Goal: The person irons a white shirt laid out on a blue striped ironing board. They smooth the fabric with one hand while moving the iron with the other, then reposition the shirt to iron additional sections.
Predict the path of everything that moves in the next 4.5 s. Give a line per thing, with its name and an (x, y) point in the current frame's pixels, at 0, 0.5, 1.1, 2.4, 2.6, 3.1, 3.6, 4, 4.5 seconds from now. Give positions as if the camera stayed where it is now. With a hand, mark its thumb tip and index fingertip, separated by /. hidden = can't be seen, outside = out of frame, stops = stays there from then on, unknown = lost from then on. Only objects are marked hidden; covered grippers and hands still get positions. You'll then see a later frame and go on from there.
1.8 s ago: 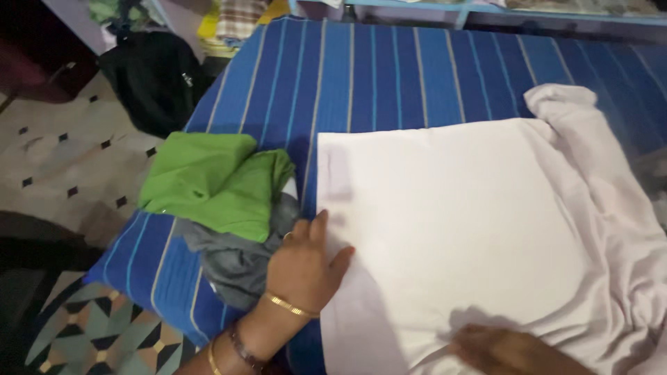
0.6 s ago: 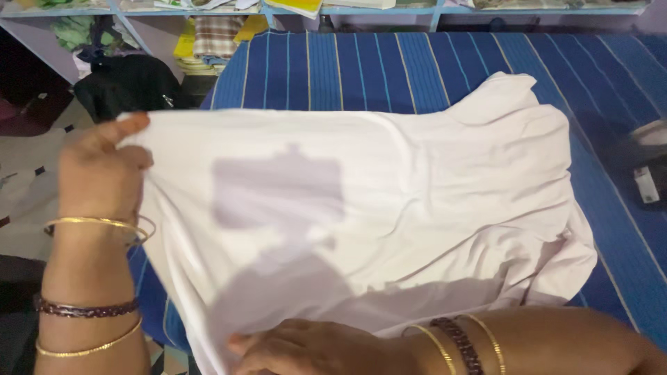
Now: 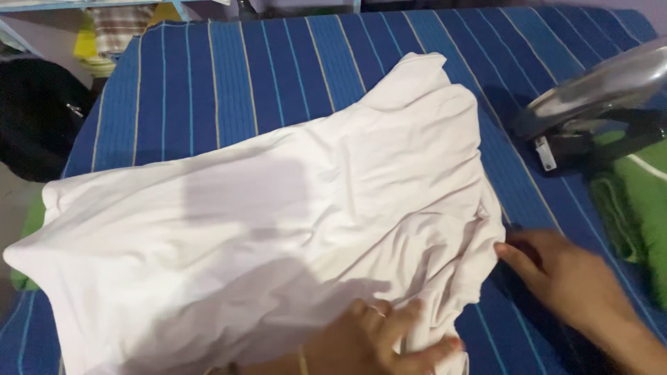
white T-shirt: (302, 260) (322, 256) (318, 256) (308, 252) (313, 254) (307, 253) (302, 254) (299, 250) (313, 262)
left hand: outside/(439, 342) (516, 345)/(520, 324) (331, 285)/(332, 273) (273, 165)/(272, 132) (273, 167)/(275, 148) (282, 170)/(276, 160) (253, 161)/(250, 138) (305, 191)/(301, 184) (345, 338)/(351, 323)
right hand: (501, 246)/(517, 235) (576, 201)/(569, 199) (550, 230)/(556, 220) (448, 102)/(445, 103) (458, 80)/(458, 84) (423, 99)/(432, 84) (411, 69)/(401, 42) (505, 196)/(502, 173) (528, 252)/(559, 232)

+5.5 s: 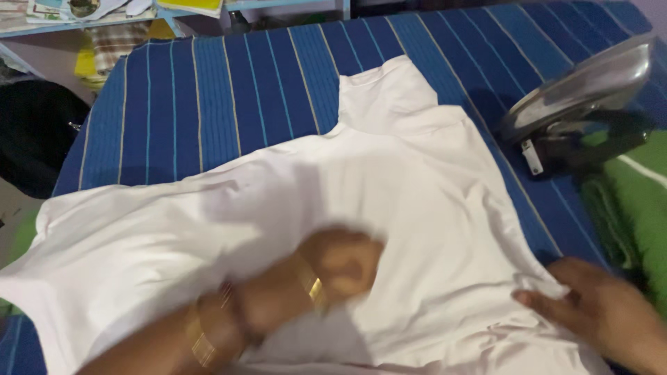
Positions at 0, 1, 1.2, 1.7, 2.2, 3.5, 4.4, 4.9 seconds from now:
white T-shirt: (297, 271) (327, 245) (318, 251) (268, 276) stops
metal iron with black handle: (582, 115) (582, 115) (582, 115) (580, 126) (516, 131) (281, 220) (284, 308) (277, 237)
left hand: (368, 261)/(368, 258) (417, 85)/(425, 66) (424, 131)/(437, 104) outside/(387, 354) (285, 270)/(289, 251) (257, 202)/(248, 189) (236, 242)/(226, 220) (260, 224)/(258, 216)
right hand: (524, 297)/(545, 287) (539, 277)/(536, 257) (559, 277)/(554, 250) (544, 174)/(558, 161) (511, 135)/(516, 122) (293, 193)/(308, 165) (339, 306)/(308, 259) (284, 217)/(284, 174)

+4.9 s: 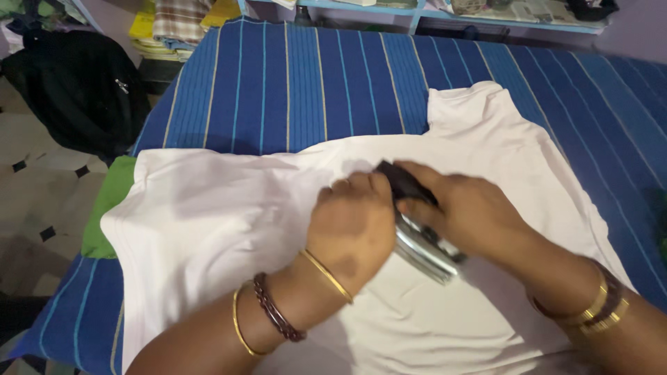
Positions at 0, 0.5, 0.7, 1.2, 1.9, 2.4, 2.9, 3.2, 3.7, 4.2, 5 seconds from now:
metal iron with black handle: (417, 224) (430, 178) (456, 226) (490, 288) (461, 158) (481, 272) (420, 209) (399, 168) (398, 260) (470, 321) (407, 176)
left hand: (374, 209)/(370, 202) (385, 252)/(375, 210) (388, 251)/(374, 209) (388, 259)/(389, 217) (377, 243)/(378, 206) (358, 254)/(358, 214) (326, 275)/(317, 253) (318, 284)/(314, 275) (304, 281)/(296, 266) (312, 272)/(300, 255) (395, 291)/(371, 222)
right hand: (400, 207)/(398, 165) (429, 155)/(438, 127) (463, 203)/(470, 171) (499, 272)/(501, 225) (465, 135)/(474, 104) (482, 259)/(476, 216) (410, 195)/(406, 159) (382, 151)/(382, 118) (394, 272)/(358, 225) (491, 342)/(450, 288) (407, 158)/(406, 126)

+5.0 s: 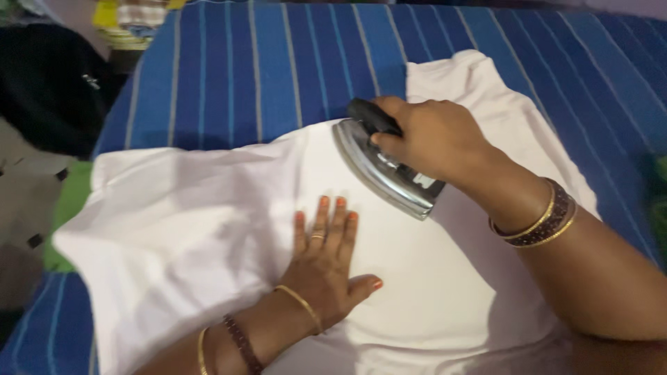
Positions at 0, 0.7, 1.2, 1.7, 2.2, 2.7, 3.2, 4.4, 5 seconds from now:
metal iron with black handle: (386, 161) (603, 279) (563, 188) (532, 134) (589, 244) (537, 170) (529, 162) (483, 140) (511, 239)
left hand: (378, 282)/(349, 213) (381, 281)/(359, 211) (459, 330)/(470, 268) (456, 325)/(469, 268) (455, 324)/(466, 265) (451, 323)/(463, 263) (451, 322)/(460, 264) (449, 324)/(460, 269) (436, 342)/(459, 293)
right hand: (379, 144)/(377, 110) (601, 264)/(601, 218) (557, 167)/(584, 155) (521, 110)/(545, 99) (589, 224)/(616, 223) (528, 143)/(559, 135) (516, 138)/(535, 130) (469, 119)/(490, 109) (506, 228)/(518, 208)

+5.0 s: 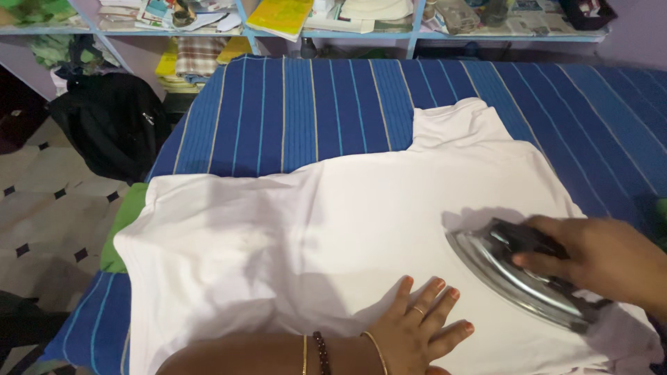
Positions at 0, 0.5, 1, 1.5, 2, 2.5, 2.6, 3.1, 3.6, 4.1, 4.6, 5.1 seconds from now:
metal iron with black handle: (521, 273) (443, 187) (431, 173) (512, 242) (448, 198) (431, 197) (436, 223) (467, 305) (369, 216) (396, 179) (478, 261) (476, 206)
left hand: outside/(468, 327) (443, 371)/(469, 332) outside/(470, 330) outside/(459, 326) outside/(470, 331) outside/(453, 332) outside/(439, 337) (339, 301)/(320, 271) (341, 288)/(308, 275) (346, 284)/(349, 251) (365, 287)/(361, 282) (443, 292)/(417, 226)
right hand: (514, 261)/(528, 242) (427, 172)/(441, 157) (416, 157)/(436, 147) (495, 225)/(523, 224) (432, 187)/(445, 172) (405, 187)/(418, 175) (414, 218)/(429, 206) (471, 329)/(467, 301) (352, 204)/(373, 186) (379, 144)/(405, 141) (470, 230)/(505, 226) (477, 176)/(496, 165)

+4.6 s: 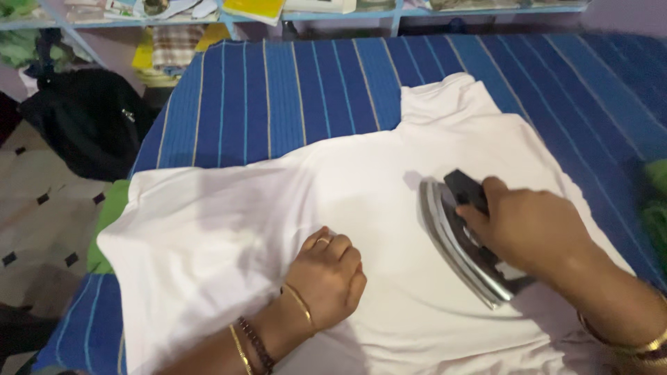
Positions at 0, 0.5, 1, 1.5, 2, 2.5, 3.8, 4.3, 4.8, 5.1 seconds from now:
metal iron with black handle: (469, 240) (466, 186) (556, 216) (539, 181) (528, 147) (567, 223) (539, 159) (546, 227) (510, 191) (469, 179)
left hand: (359, 270)/(355, 265) (436, 272)/(409, 208) (441, 272)/(410, 209) (434, 273)/(408, 216) (434, 276)/(410, 216) (433, 275)/(409, 217) (428, 274)/(406, 217) (431, 275)/(409, 219) (441, 292)/(436, 244) (445, 302)/(445, 255)
right hand: (461, 209)/(495, 204) (467, 155)/(485, 145) (572, 176)/(598, 177) (546, 146)/(567, 142) (541, 110)/(559, 112) (584, 186)/(604, 189) (539, 124)/(565, 129) (557, 205)/(573, 193) (502, 173)/(512, 165) (460, 166)/(469, 153)

